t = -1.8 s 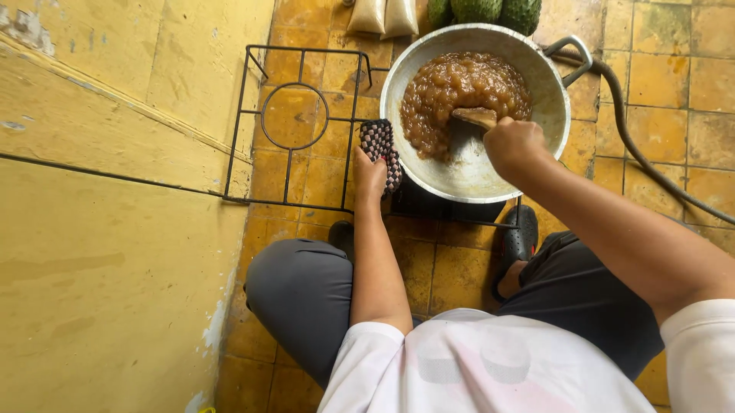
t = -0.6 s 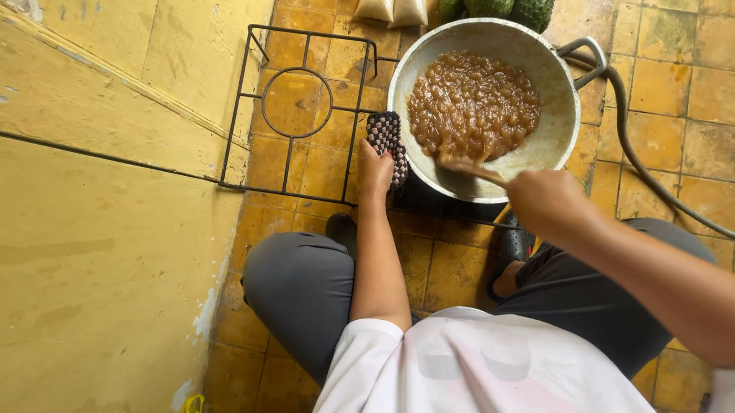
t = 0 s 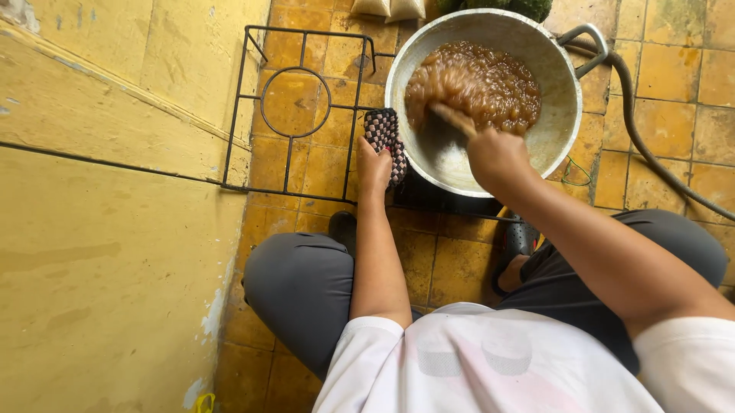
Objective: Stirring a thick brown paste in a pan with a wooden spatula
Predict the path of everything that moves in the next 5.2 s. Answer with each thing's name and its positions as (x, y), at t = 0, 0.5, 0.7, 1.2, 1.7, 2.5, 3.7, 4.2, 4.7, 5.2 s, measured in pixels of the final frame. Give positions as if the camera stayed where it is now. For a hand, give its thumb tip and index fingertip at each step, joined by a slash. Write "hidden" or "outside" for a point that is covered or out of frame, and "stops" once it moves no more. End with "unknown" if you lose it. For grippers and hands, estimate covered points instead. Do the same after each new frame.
wooden spatula: (459, 122) (464, 103) (473, 142) (484, 150) (492, 121) (531, 160) (536, 109) (530, 117) (526, 121) (509, 131)
right hand: (484, 156)/(484, 158) (495, 145)/(498, 151) (518, 169)/(523, 175) (530, 175)/(534, 184) (530, 152)/(519, 143) (560, 175)/(558, 176) (562, 130)/(555, 121) (558, 142)/(544, 129) (551, 143)/(555, 146) (541, 154)/(542, 155)

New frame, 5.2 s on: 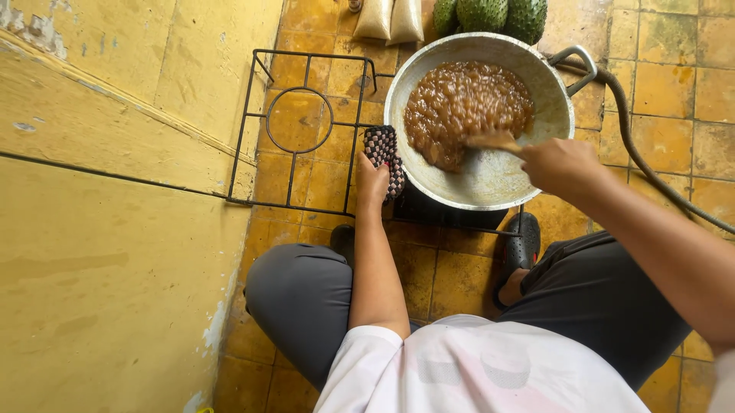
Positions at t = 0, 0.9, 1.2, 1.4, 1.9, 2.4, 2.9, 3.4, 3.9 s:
wooden spatula: (503, 143) (459, 149) (512, 148) (521, 140) (580, 139) (517, 91) (518, 122) (599, 134) (502, 112)
right hand: (535, 165)/(535, 166) (484, 184)/(486, 176) (565, 151)/(570, 166) (579, 141)/(578, 158) (610, 161)/(637, 165) (548, 108)/(549, 88) (596, 121)/(584, 124) (630, 157)/(656, 165) (549, 128)/(549, 123)

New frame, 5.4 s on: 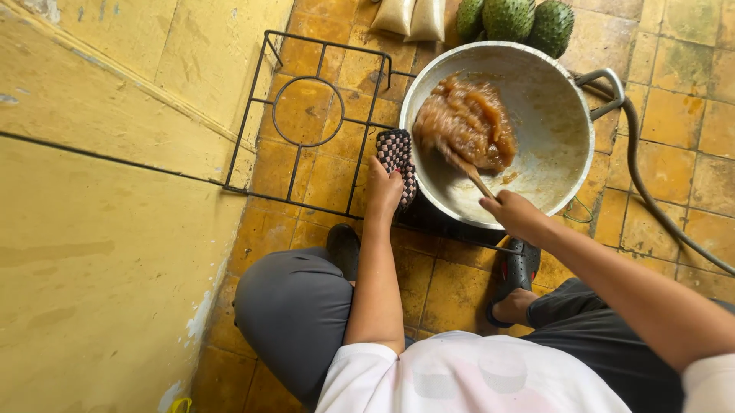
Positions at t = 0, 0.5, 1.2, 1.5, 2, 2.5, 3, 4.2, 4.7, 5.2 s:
wooden spatula: (471, 173) (531, 166) (554, 173) (596, 185) (494, 196) (492, 125) (553, 170) (562, 113) (552, 140) (554, 147)
right hand: (481, 201)/(495, 212) (548, 173)/(522, 183) (584, 207)/(570, 227) (620, 208)/(658, 222) (532, 222)/(537, 225) (497, 143)/(489, 160) (569, 202)/(557, 221) (580, 132)/(593, 117) (608, 151)/(596, 134) (571, 172)/(579, 166)

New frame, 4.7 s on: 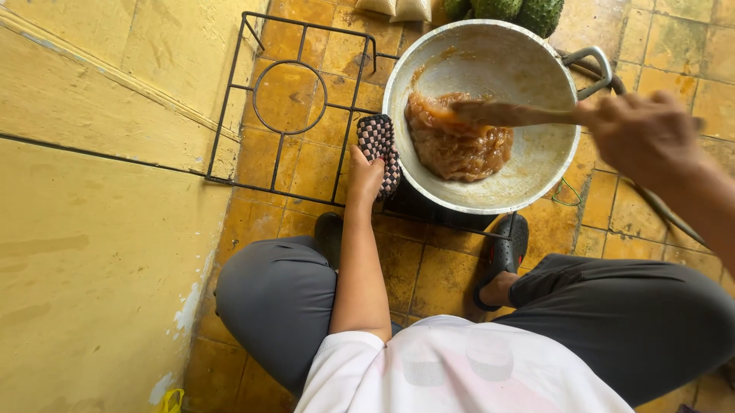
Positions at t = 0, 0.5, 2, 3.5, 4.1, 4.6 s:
wooden spatula: (540, 116) (543, 124) (590, 124) (539, 140) (566, 133) (514, 171)
right hand: (597, 125)/(584, 108) (560, 149)/(569, 143) (629, 135)/(639, 134) (553, 153)/(520, 163) (596, 161)/(618, 171) (535, 197)/(541, 192)

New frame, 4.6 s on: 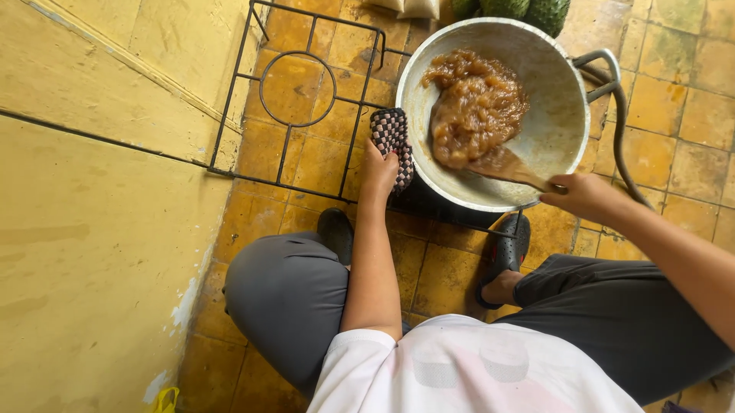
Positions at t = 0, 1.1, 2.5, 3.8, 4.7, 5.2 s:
wooden spatula: (519, 173) (549, 145) (482, 166) (520, 139) (559, 153) (585, 144)
right hand: (540, 199)/(545, 194) (564, 157)/(530, 166) (494, 191)/(502, 189) (535, 169)/(541, 184) (575, 182)/(590, 187) (601, 178)/(612, 180)

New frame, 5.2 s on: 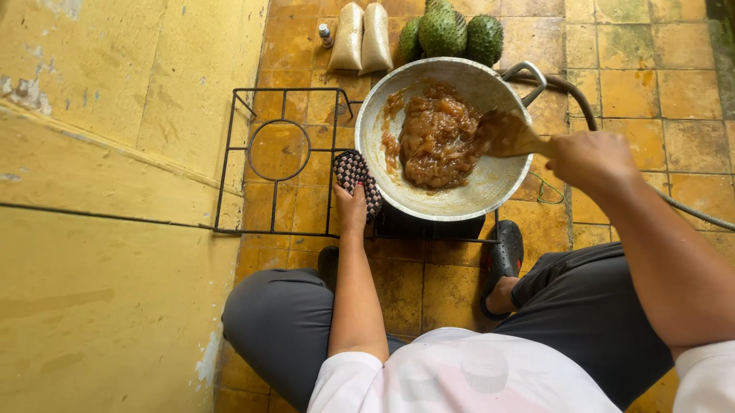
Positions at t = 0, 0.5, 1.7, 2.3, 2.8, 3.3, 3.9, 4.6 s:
wooden spatula: (528, 140) (523, 119) (502, 138) (522, 112) (461, 92) (468, 133) (510, 122) (486, 141)
right hand: (550, 167)/(563, 166) (549, 132)/(549, 127) (556, 144)/(531, 136) (547, 128)/(545, 127) (489, 93)/(478, 91) (508, 127)/(488, 118) (535, 133)/(536, 134) (525, 148)/(505, 129)

